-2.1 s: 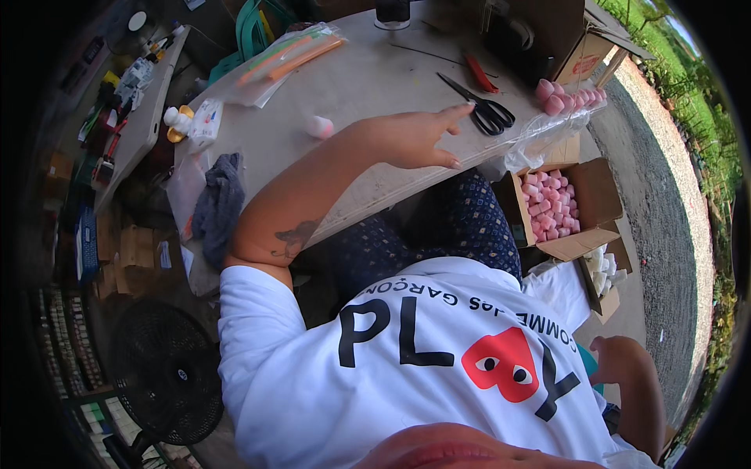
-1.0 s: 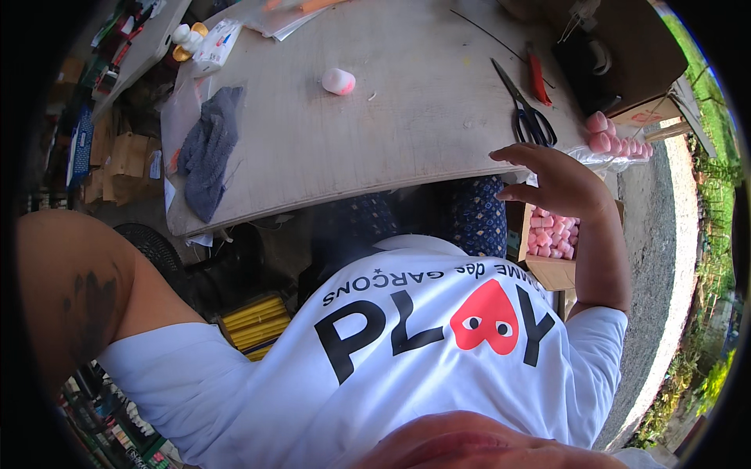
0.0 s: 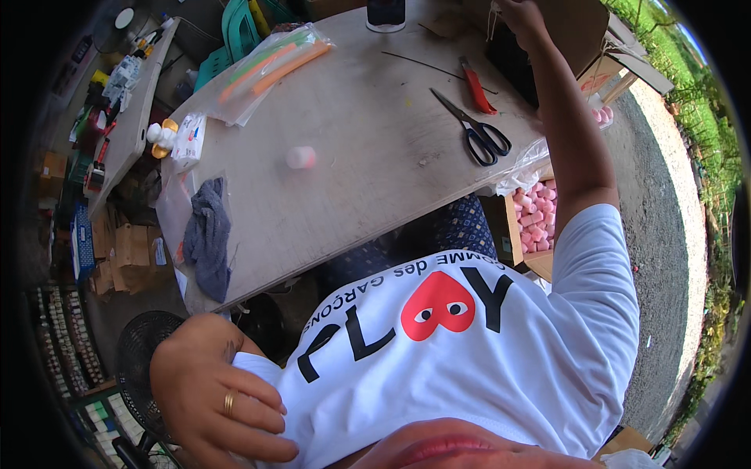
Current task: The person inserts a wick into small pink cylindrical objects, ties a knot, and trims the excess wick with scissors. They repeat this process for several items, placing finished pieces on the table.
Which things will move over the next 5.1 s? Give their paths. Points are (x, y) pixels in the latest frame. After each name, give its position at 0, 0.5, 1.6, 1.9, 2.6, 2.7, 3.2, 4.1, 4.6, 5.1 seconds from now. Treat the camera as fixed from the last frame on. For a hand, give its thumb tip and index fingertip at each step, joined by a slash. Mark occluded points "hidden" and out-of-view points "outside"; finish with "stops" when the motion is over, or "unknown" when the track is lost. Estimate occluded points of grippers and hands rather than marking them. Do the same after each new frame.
long white wick string: hidden (598, 70) (489, 108) (494, 165) (407, 278) (401, 272) (417, 241) (446, 229) (441, 244) (442, 265)
left hand: (256, 466)/(277, 444) (266, 228)/(251, 206) (448, 188)/(450, 158) (436, 209)/(446, 217) (319, 289)/(316, 286) (354, 282)/(349, 275) (374, 272)/(374, 260) (419, 243)/(417, 240) (438, 224)/(439, 192) (439, 193)/(442, 176)
right hand: outside/(499, 4) (579, 74)/(596, 68) (508, 106)/(501, 102) (554, 104)/(534, 87) (489, 210)/(473, 222) (429, 226)/(420, 229) (490, 252)/(487, 237) (521, 221)/(510, 211) (462, 202)/(453, 198) (418, 235)/(427, 226)

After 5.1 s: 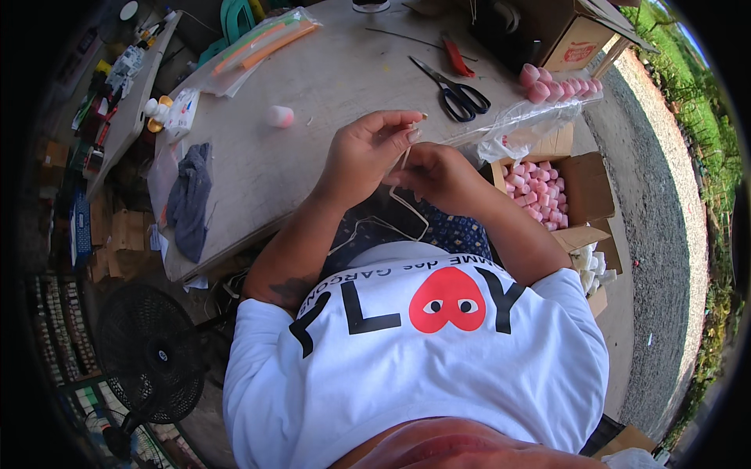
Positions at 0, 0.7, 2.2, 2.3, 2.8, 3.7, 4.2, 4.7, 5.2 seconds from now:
long white wick string: (417, 215) (423, 201) (260, 191) (254, 229) (243, 180) (336, 187) (213, 217) (351, 189) (382, 207)
long white wick string: hidden hidden (460, 222) (449, 207) (461, 188) (480, 202) hidden hidden hidden
left hand: (409, 134)/(413, 119) (390, 123)/(393, 115) (80, 195)/(86, 203) (68, 207)/(74, 214) (113, 152)/(118, 144) (307, 196)/(311, 200) (168, 200)/(184, 188) (334, 207)/(346, 223) (361, 230)/(362, 225)
right hand: (390, 182)/(401, 176) (412, 125)/(402, 126) (632, 132)/(630, 133) (640, 138)/(638, 138) (594, 163)/(603, 161) (563, 163)/(561, 158) unknown

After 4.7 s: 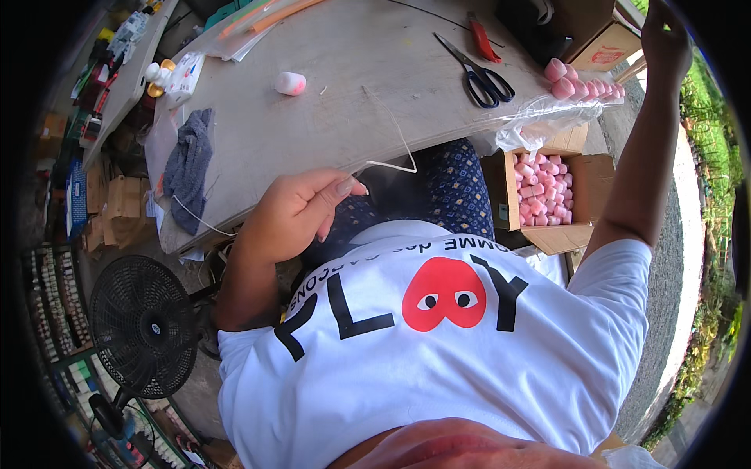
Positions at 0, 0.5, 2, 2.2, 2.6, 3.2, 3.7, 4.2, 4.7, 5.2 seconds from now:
small pink cylindrical candle: (291, 83) (291, 83) (291, 83) (291, 83) (291, 83) (291, 83) (301, 79) (303, 101) (327, 94) (328, 99)
long white wick string: (366, 165) (394, 186) (444, 203) (423, 203) (417, 198) (416, 188) (440, 151) (379, 80) (372, 77) (373, 78)
left hand: (346, 184)/(357, 200) (371, 208)/(371, 203) (327, 153)/(339, 134) (353, 169)/(363, 153) (385, 165)/(395, 145) (345, 142)/(347, 107) (312, 81)/(297, 64) (288, 102)/(303, 87) (298, 94)/(336, 79) (301, 99)/(336, 80)

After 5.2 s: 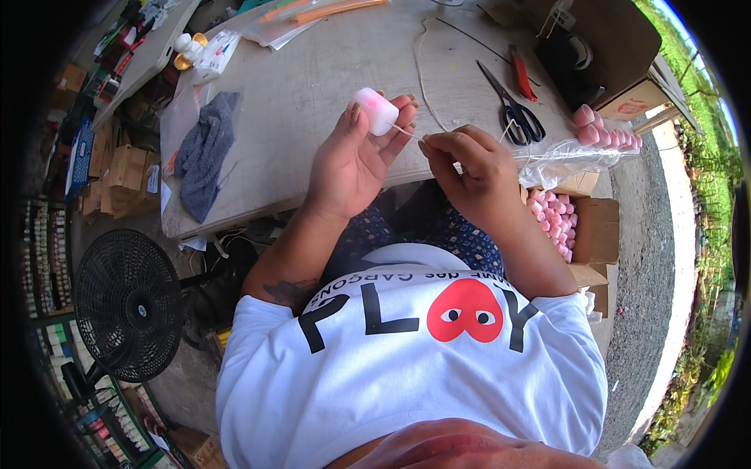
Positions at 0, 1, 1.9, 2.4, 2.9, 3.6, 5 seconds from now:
small pink cylindrical candle: (375, 111) (384, 115) (392, 116) (405, 123) (404, 137) (486, 54) (410, 119)
long white wick string: (426, 100) (423, 91) (425, 82) (422, 82) (424, 82) (280, 138) (266, 175)
left hand: (348, 106)/(384, 93) (373, 118)/(382, 96) (380, 119)/(392, 95) (401, 129)/(397, 104) (339, 119)/(355, 98) (120, 104)/(110, 114) (414, 137)/(413, 102)
right hand: (429, 155)/(430, 145) (420, 151)/(422, 135) (430, 144)/(429, 131) (428, 149)/(434, 123) (405, 158)/(408, 109) (478, 64)/(475, 35) (471, 130)/(454, 131)

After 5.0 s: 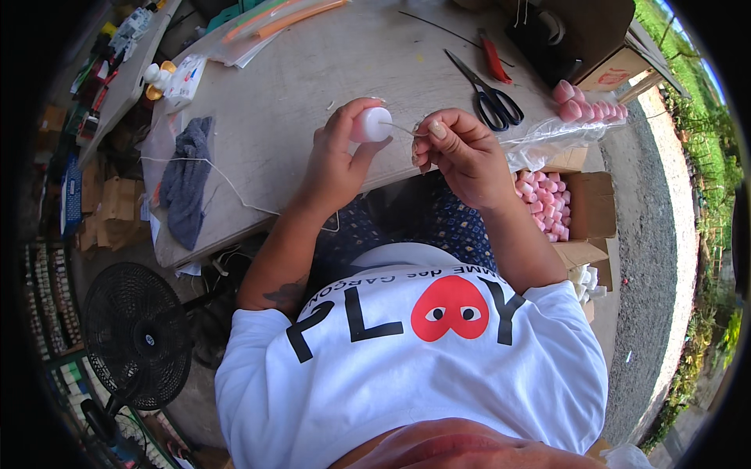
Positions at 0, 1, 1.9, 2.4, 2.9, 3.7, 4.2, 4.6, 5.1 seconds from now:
small pink cylindrical candle: (372, 124) (388, 140) (336, 128) stops
left hand: (384, 139)/(378, 104) (402, 155)/(395, 121) (389, 134)/(387, 98) (402, 114)/(405, 106) (406, 132)/(403, 134) (396, 120)/(392, 124) (396, 121)/(397, 128) (401, 126)/(392, 128) (398, 126)/(389, 129)
right hand: (438, 125)/(422, 129) (432, 121)/(417, 111) (424, 120)/(415, 121) (415, 125)/(406, 124) (424, 124)/(425, 119) (407, 136)/(401, 138) (405, 137)/(404, 127) (411, 136)/(403, 138) (407, 141)/(400, 137)

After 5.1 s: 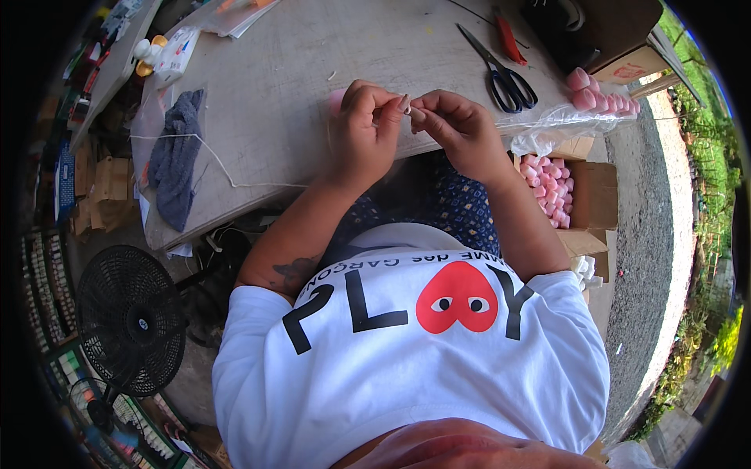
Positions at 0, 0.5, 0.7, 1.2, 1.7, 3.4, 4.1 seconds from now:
small pink cylindrical candle: (337, 101) (337, 101) (337, 101) (337, 101) (344, 90) (395, 89) (391, 72)
long white wick string: (235, 185) (235, 187) (234, 187) (233, 187) (230, 191) (243, 173) (239, 168)
black-handled scissors: (498, 69) (498, 69) (498, 69) (498, 69) (498, 69) (599, 60) (492, 55)
left hand: (405, 100)/(396, 103) (399, 96)/(392, 102) (400, 100)/(396, 105) (393, 107)/(385, 110) (349, 105)/(343, 65) (411, 110)/(391, 75) (415, 90)/(387, 55)
right hand: (415, 116)/(407, 112) (409, 117)/(406, 102) (408, 114)/(406, 99) (425, 129)/(415, 115) (418, 94)/(419, 76) (574, 78)/(558, 32) (466, 94)/(471, 58)

